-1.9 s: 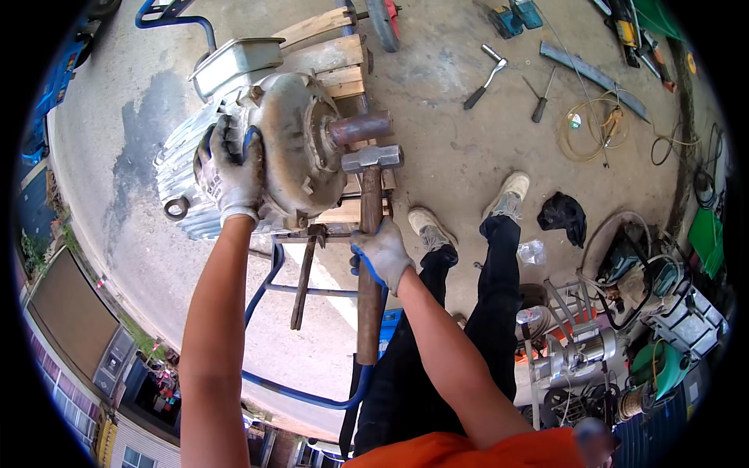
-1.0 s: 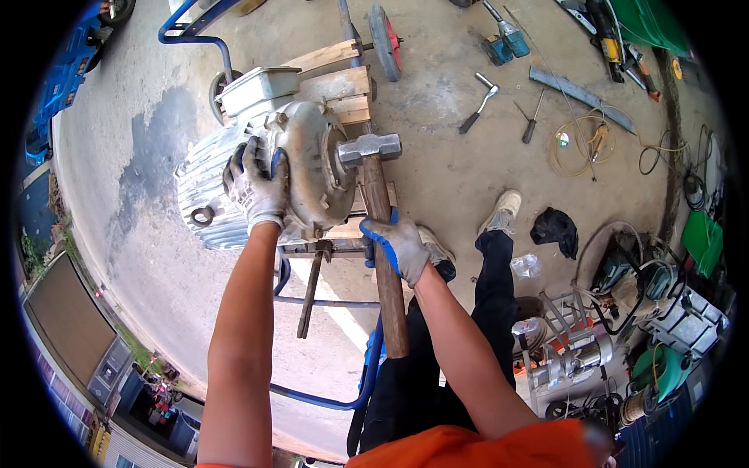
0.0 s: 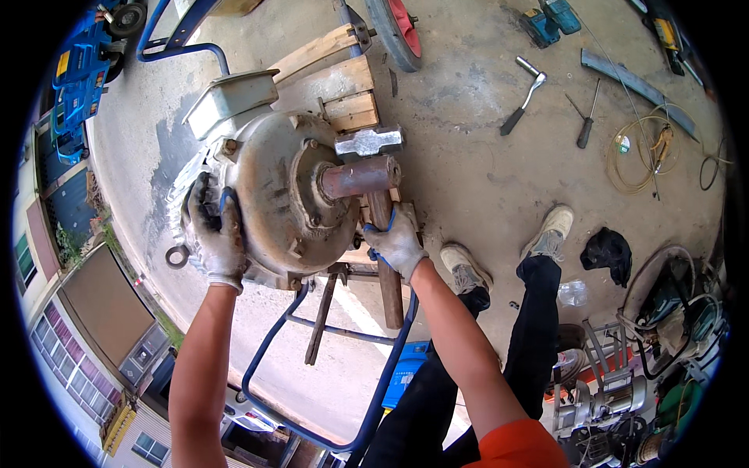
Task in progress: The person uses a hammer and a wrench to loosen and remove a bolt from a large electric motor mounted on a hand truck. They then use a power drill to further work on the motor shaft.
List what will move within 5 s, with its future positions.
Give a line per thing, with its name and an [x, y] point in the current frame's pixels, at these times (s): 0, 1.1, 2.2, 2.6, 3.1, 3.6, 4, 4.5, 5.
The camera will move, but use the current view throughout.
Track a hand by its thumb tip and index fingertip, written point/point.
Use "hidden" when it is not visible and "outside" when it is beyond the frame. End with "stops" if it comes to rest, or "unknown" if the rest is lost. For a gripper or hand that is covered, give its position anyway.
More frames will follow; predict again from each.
wooden-handled sledge hammer: [380, 216] [594, 230] [548, 167] stops
left hand: [224, 197]/[201, 181] [224, 189]/[206, 175] [244, 195]/[213, 175] [246, 202]/[211, 177] [253, 194]/[219, 172] [254, 192]/[221, 172] [256, 192]/[223, 170] [245, 198]/[215, 178] [224, 210]/[203, 196]
right hand: [366, 230]/[375, 214] [594, 200]/[590, 204] [397, 182]/[387, 154] [397, 185]/[406, 186] [386, 186]/[368, 142] [370, 169]/[397, 167] [408, 186]/[400, 154] [431, 167]/[445, 163] [551, 214]/[552, 204]

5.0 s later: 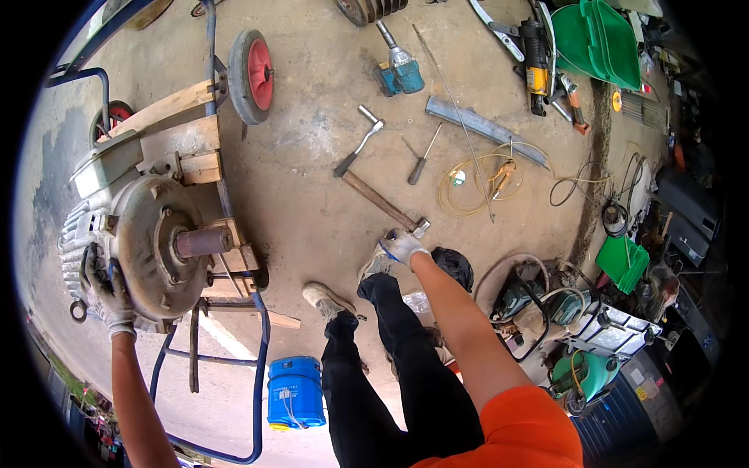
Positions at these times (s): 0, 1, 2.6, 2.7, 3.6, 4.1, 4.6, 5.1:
ratchet wrench with dark grip: [357, 150] [357, 150] [445, 290] [456, 300] [458, 339] [344, 389] [293, 351] [259, 286]
teal cordless impact driver: [400, 74] [397, 160] [397, 180] stops
long dark steel socket: [386, 34] [385, 128] hidden hidden [440, 301] [301, 410] [226, 380] [196, 270]
chrome socket: [367, 113] [367, 113] [409, 245] [411, 263] [436, 158] stops
left hand: [107, 263]/[89, 249] [99, 260]/[82, 244] [417, 279]/[424, 250] [426, 285]/[441, 254] [427, 310]/[431, 278] [307, 392]/[321, 353] [250, 371]/[238, 322] [116, 247]/[93, 219]
right hand: [383, 244]/[385, 233] [398, 177]/[417, 160] [456, 273]/[442, 268] [460, 279]/[445, 276] [467, 335]/[457, 318] [331, 404]/[324, 380] [283, 356]/[268, 334] [226, 275]/[231, 266]

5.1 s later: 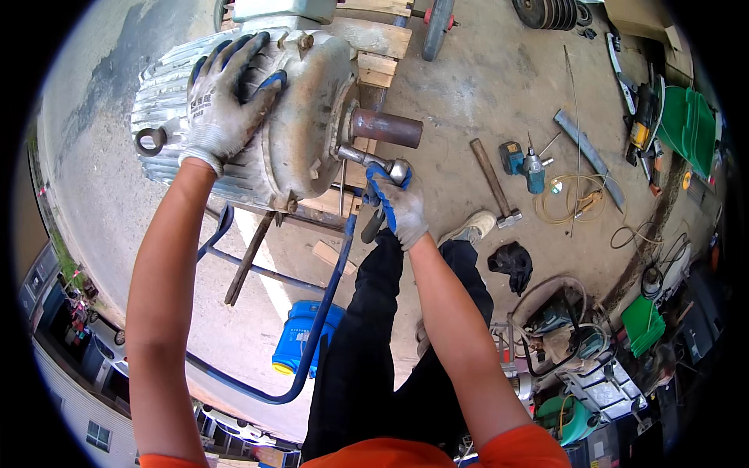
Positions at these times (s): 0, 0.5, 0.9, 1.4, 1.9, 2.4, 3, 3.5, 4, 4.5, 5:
ratchet wrench with dark grip: [384, 205] [392, 219] [411, 219] [390, 214] [409, 242] [412, 228] [398, 224] [377, 132] [423, 216] [415, 224] [449, 136]
left hand: [273, 80]/[260, 34] [396, 256]/[395, 228] [422, 251]/[412, 202] [376, 228]/[365, 197] [373, 162]/[384, 152] [368, 148]/[391, 151] [399, 153]/[401, 152] [347, 129]/[369, 132] [404, 152]/[402, 143] [395, 139]/[400, 157] [393, 133]/[404, 140]
right hand: [369, 177]/[375, 171] [402, 153]/[374, 173] [387, 148]/[383, 139] [381, 177]/[391, 158] [402, 159]/[392, 169] [383, 223]/[392, 194] [352, 253]/[364, 216] [371, 132]/[381, 108] [389, 249]/[382, 222] [382, 252]/[379, 239] [436, 107]/[439, 97]

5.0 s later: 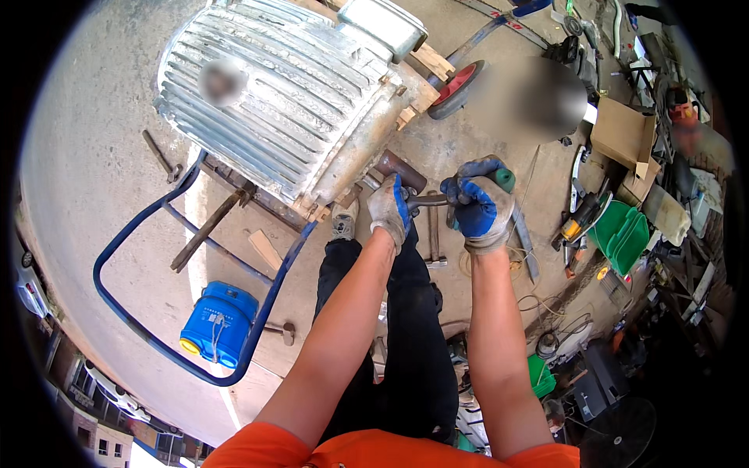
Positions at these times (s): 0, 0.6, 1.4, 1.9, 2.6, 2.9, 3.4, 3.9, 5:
ratchet wrench with dark grip: [447, 199] [419, 245] [429, 234] [434, 234] [442, 221] [482, 192] [458, 169] [428, 196] [455, 133]
long dark steel socket: [373, 179] [372, 177] [374, 178] [372, 178] [373, 184] [424, 150] [401, 137] [400, 133] [391, 144]
left hand: [393, 172]/[399, 181] [391, 168]/[397, 184] [391, 175]/[398, 187] [391, 172]/[398, 179] [387, 172]/[396, 184] [433, 157]/[437, 162] [406, 142]/[413, 144] [403, 132]/[412, 140] [404, 132]/[414, 146]
right hand: [464, 187]/[468, 181] [409, 272]/[410, 260] [426, 275]/[433, 254] [443, 249]/[452, 227] [461, 211]/[467, 192] [511, 186]/[516, 174] [483, 143]/[485, 134] [433, 207]/[441, 190] [477, 86]/[474, 87]

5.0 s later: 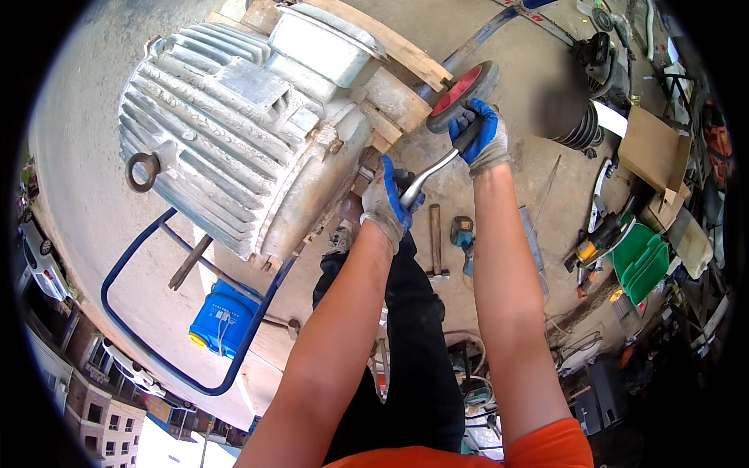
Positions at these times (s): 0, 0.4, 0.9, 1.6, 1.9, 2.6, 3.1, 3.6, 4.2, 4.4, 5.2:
ratchet wrench with dark grip: [445, 160] [452, 170] [449, 180] [449, 165] [447, 169] [445, 162] [456, 159] [410, 337] [364, 262] [358, 228] [370, 205]
long dark steel socket: [367, 174] [366, 174] hidden hidden hidden hidden hidden hidden [358, 215] [352, 177] [355, 163]
left hand: [386, 157]/[398, 173] [380, 160]/[394, 171] [406, 214]/[400, 182] [408, 214]/[404, 178] [409, 213]/[406, 174] [414, 211]/[406, 176] [424, 205]/[412, 184] [382, 298]/[397, 275] [353, 238]/[355, 220] [359, 205]/[368, 182] [359, 175]/[377, 165]
right hand: [474, 101]/[470, 102] [476, 125]/[476, 135] [478, 141]/[473, 138] [474, 111]/[472, 110] [479, 119]/[473, 117] [465, 103]/[466, 112] [480, 105]/[477, 104] [411, 403]/[414, 362] [358, 251]/[357, 251] [354, 213]/[354, 211] [361, 201]/[378, 193]

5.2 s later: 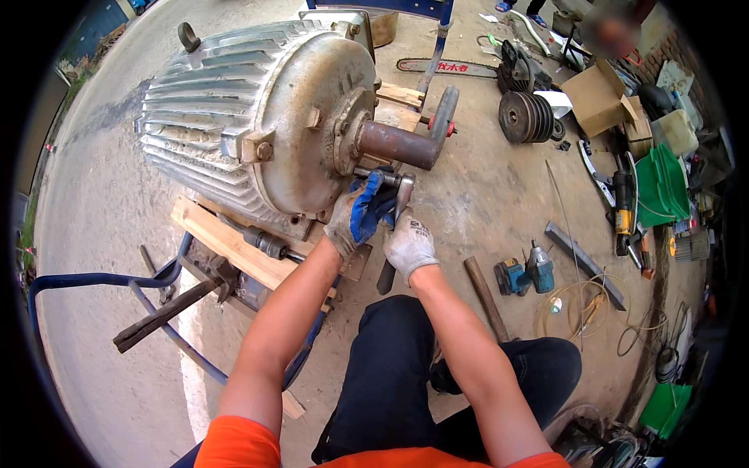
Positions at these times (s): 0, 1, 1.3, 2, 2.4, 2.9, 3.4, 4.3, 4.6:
ratchet wrench with dark grip: [396, 232] [388, 239] [405, 214] [411, 205] [394, 240] [388, 246] [390, 240] [391, 232] [383, 210]
left hand: [373, 177]/[389, 173] [379, 170]/[396, 175] [380, 170]/[392, 171] [378, 166]/[389, 172] [376, 172]/[388, 171] [378, 168]/[394, 170] [376, 165]/[387, 174] [367, 169]/[383, 170] [378, 217]/[379, 201]
right hand: [383, 230]/[399, 221] [383, 217]/[369, 225] [394, 222]/[406, 213] [396, 217]/[407, 214] [387, 232]/[394, 235] [384, 236]/[383, 247] [380, 233]/[388, 236] [391, 190]/[396, 177] [385, 194]/[395, 166]

